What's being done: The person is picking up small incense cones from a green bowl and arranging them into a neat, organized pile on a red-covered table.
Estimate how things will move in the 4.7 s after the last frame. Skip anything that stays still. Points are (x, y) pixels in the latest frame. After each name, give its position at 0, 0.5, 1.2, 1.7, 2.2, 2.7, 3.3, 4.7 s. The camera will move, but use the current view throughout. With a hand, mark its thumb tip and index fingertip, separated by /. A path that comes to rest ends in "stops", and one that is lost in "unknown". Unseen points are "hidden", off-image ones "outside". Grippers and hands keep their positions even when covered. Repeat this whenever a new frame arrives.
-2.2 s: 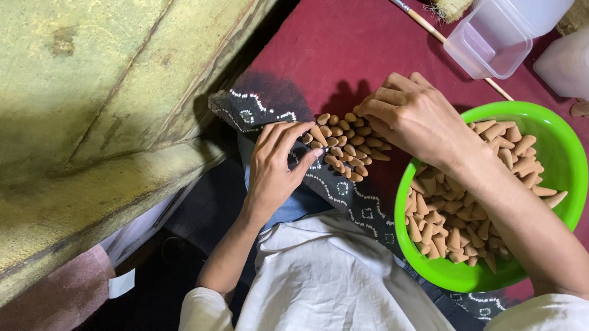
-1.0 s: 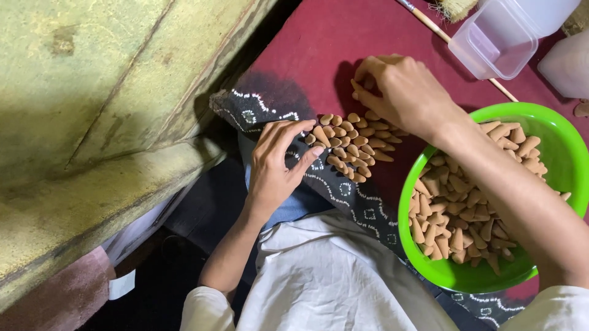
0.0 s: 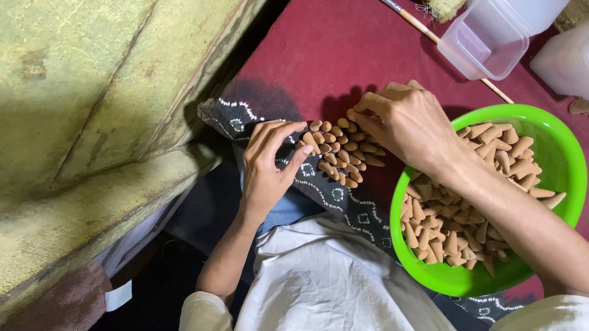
brown incense cone: (311, 143) (311, 143) (311, 143) (311, 141) (307, 139) (347, 108) (340, 108) hidden
left hand: (311, 144)/(304, 126) (308, 147)/(301, 127) (308, 148)/(301, 126) (307, 156)/(303, 138) (299, 155)/(296, 137) (313, 156)/(310, 151) (319, 158)/(319, 155) (305, 156)/(306, 151)
right hand: (361, 118)/(361, 104) (362, 122)/(356, 104) (359, 115)/(364, 102) (330, 163)/(330, 141) (331, 146)/(318, 129) (363, 116)/(361, 98) (360, 118)/(348, 97) (324, 138)/(331, 130)

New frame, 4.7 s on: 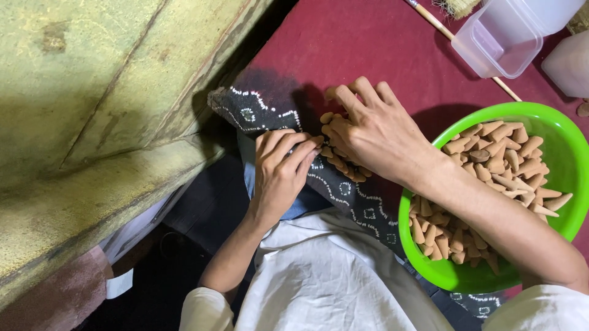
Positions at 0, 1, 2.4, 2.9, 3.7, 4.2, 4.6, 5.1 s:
brown incense cone: (317, 141) (321, 136) (324, 144) (326, 148) (327, 147) stops
brown incense cone: (327, 118) (327, 118) (332, 119) (343, 104) (337, 111) (340, 109) stops
left hand: (317, 147)/(318, 142) (326, 115)/(324, 93) (322, 147)/(317, 143) (322, 146)/(322, 141) (323, 148)/(323, 138) (315, 148)/(317, 143) (315, 152)/(323, 139) (321, 149)/(324, 139)
right hand: (336, 130)/(344, 123) (356, 120)/(362, 108) (343, 117)/(353, 120) (342, 118)/(345, 96) (348, 123)/(341, 101) (350, 118)/(347, 98) (353, 117)/(351, 97) (355, 117)/(353, 95)

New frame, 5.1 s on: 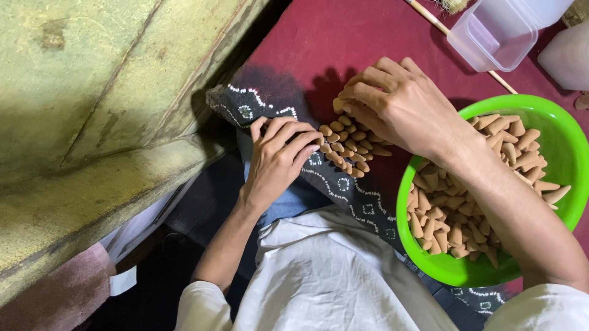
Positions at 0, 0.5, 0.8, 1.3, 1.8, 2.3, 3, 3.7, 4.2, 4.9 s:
brown incense cone: (339, 104) (338, 105) (332, 111) (335, 115) (339, 107) (339, 107) hidden hidden hidden hidden
left hand: (318, 145)/(320, 135) (316, 147)/(319, 133) (312, 133)/(315, 121) (326, 117)/(320, 106) (310, 113)/(310, 103) (317, 118)/(317, 111) (333, 120)/(335, 112) (333, 117)/(337, 109) (334, 118)/(334, 106) (330, 160)/(314, 166)
right hand: (351, 113)/(348, 91) (364, 111)/(346, 95) (379, 110)/(351, 101) (353, 116)/(336, 107) (374, 82)/(372, 76) (364, 114)/(344, 96) (369, 115)/(349, 101) (372, 117)/(357, 97) (363, 118)/(352, 88) (442, 158)/(457, 161)

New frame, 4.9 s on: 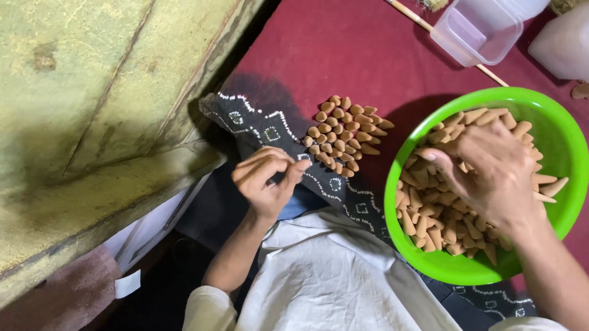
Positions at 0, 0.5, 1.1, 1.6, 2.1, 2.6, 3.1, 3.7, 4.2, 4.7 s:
brown incense cone: hidden hidden hidden hidden hidden (526, 204) (446, 167) (292, 117) (285, 121) hidden
brown incense cone: hidden hidden hidden hidden hidden (530, 215) (508, 193) (331, 125) hidden hidden
left hand: (311, 160)/(297, 166) (462, 284)/(473, 191) (521, 232)/(548, 177) (478, 190)/(485, 174) (485, 199)/(488, 184) (523, 204)/(505, 197) (437, 167)/(434, 165) (291, 117)/(285, 124) (271, 125)/(281, 123) (276, 128)/(285, 132)
right hand: (428, 154)/(444, 156) (457, 268)/(476, 198) (520, 322)/(469, 265) (519, 226)/(526, 200) (522, 219)/(532, 211) (535, 223)/(535, 210) (515, 213)/(526, 207) (369, 133)/(364, 138) (337, 131)/(322, 116) (331, 128)/(316, 113)

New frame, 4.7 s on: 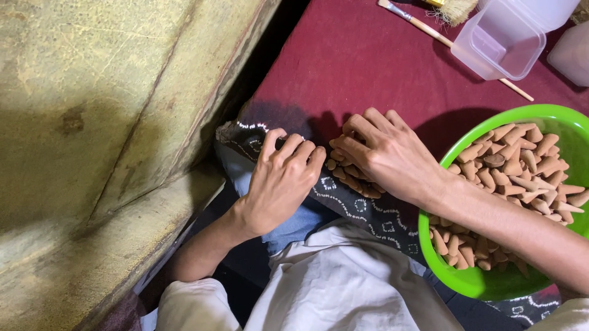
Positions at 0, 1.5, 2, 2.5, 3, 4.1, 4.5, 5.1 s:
brown incense cone: hidden hidden hidden hidden (541, 218) (499, 206) (403, 134) hidden
brown incense cone: hidden hidden hidden hidden (531, 205) (532, 217) (455, 143) (389, 113)
left hand: (306, 157)/(315, 161) (459, 204)/(460, 188) (494, 198)/(504, 181) (527, 193)/(540, 178) (545, 232)/(548, 217) (493, 209)/(498, 197) (399, 138)/(410, 114) (370, 104)/(384, 104)
right hand: (357, 150)/(341, 136) (555, 217)/(565, 193) (551, 209)/(562, 184) (531, 205)/(534, 193) (538, 218)/(543, 211) (541, 223)/(544, 204) (471, 156)/(475, 147) (410, 126)/(409, 117)

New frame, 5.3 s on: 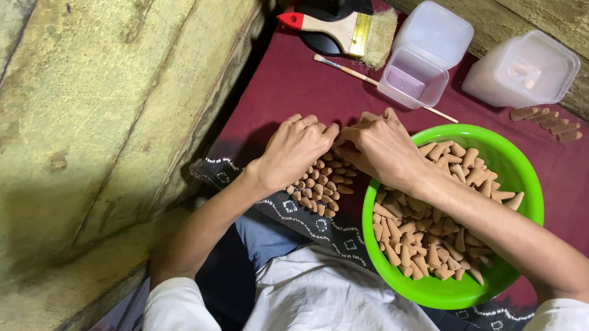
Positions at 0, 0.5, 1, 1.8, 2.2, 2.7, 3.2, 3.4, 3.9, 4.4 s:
brown incense cone: hidden hidden hidden hidden hidden (444, 207) (414, 213) (400, 208) (354, 190) (325, 157)
brown incense cone: hidden hidden hidden hidden hidden (456, 208) (440, 212) (430, 204) (413, 190) (374, 157)
left hand: (315, 136)/(326, 136) (315, 139)/(330, 133) (322, 147)/(329, 132) (440, 203)/(446, 185) (445, 199)/(450, 191) (442, 212)/(449, 200) (408, 216)/(410, 203) (393, 208)/(400, 197) (351, 195)/(345, 186) (322, 161)/(317, 151)
right hand: (357, 155)/(353, 149) (353, 155)/(353, 148) (362, 160)/(364, 146) (491, 221)/(489, 190) (480, 218)/(480, 203) (468, 226)/(465, 204) (452, 225)/(453, 210) (445, 219)/(447, 203) (422, 205)/(421, 188) (403, 170)/(392, 158)

